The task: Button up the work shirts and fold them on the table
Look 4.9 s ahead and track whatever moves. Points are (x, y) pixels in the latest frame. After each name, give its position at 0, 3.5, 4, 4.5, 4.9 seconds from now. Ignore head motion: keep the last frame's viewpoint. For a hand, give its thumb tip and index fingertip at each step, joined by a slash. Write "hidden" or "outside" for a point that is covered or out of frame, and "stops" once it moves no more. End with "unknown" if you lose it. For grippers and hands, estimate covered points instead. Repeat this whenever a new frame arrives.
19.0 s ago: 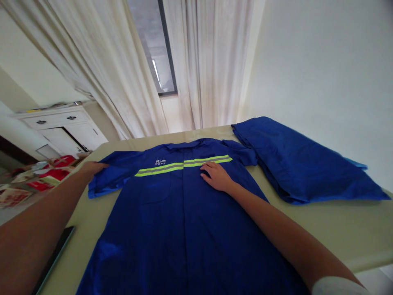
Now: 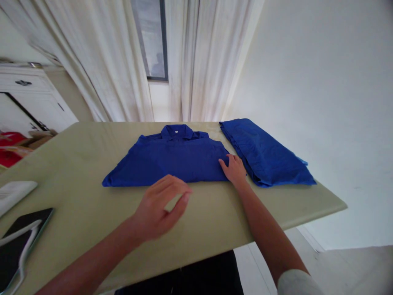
blue work shirt with reflective stripe: (175, 160) (190, 187) (180, 191) (181, 192) (177, 200)
left hand: (183, 190)/(184, 181) (139, 183)/(139, 173) (139, 184)/(140, 174) (161, 162)/(159, 152) (157, 181)/(157, 185)

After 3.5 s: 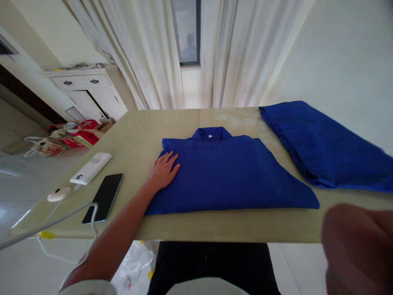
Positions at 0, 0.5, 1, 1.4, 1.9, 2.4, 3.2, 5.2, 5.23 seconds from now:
blue work shirt with reflective stripe: (224, 174) (214, 177) (214, 178) (211, 183) (208, 194) (208, 193) (212, 183) outside outside
left hand: (178, 164)/(177, 155) (178, 165)/(177, 156) (196, 147)/(194, 138) (194, 164)/(193, 167) (182, 165)/(197, 162) (195, 151)/(197, 156) (199, 147)/(195, 139) (282, 173)/(270, 174) (290, 169)/(278, 170)

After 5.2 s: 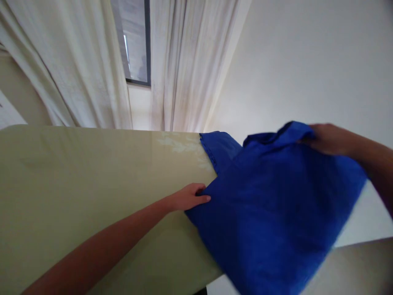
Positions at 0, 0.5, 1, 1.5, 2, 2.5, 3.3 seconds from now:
blue work shirt with reflective stripe: (282, 205) (242, 164) (242, 164) (242, 164) (240, 159) (237, 154) (95, 158)
left hand: (213, 197)/(206, 198) (189, 188)/(190, 190) (195, 197)/(193, 199) (156, 203)/(158, 187) (131, 196)/(135, 182) (131, 196)/(136, 183) (60, 177)/(21, 165)
right hand: (307, 130)/(300, 142) (190, 170)/(191, 164) stops

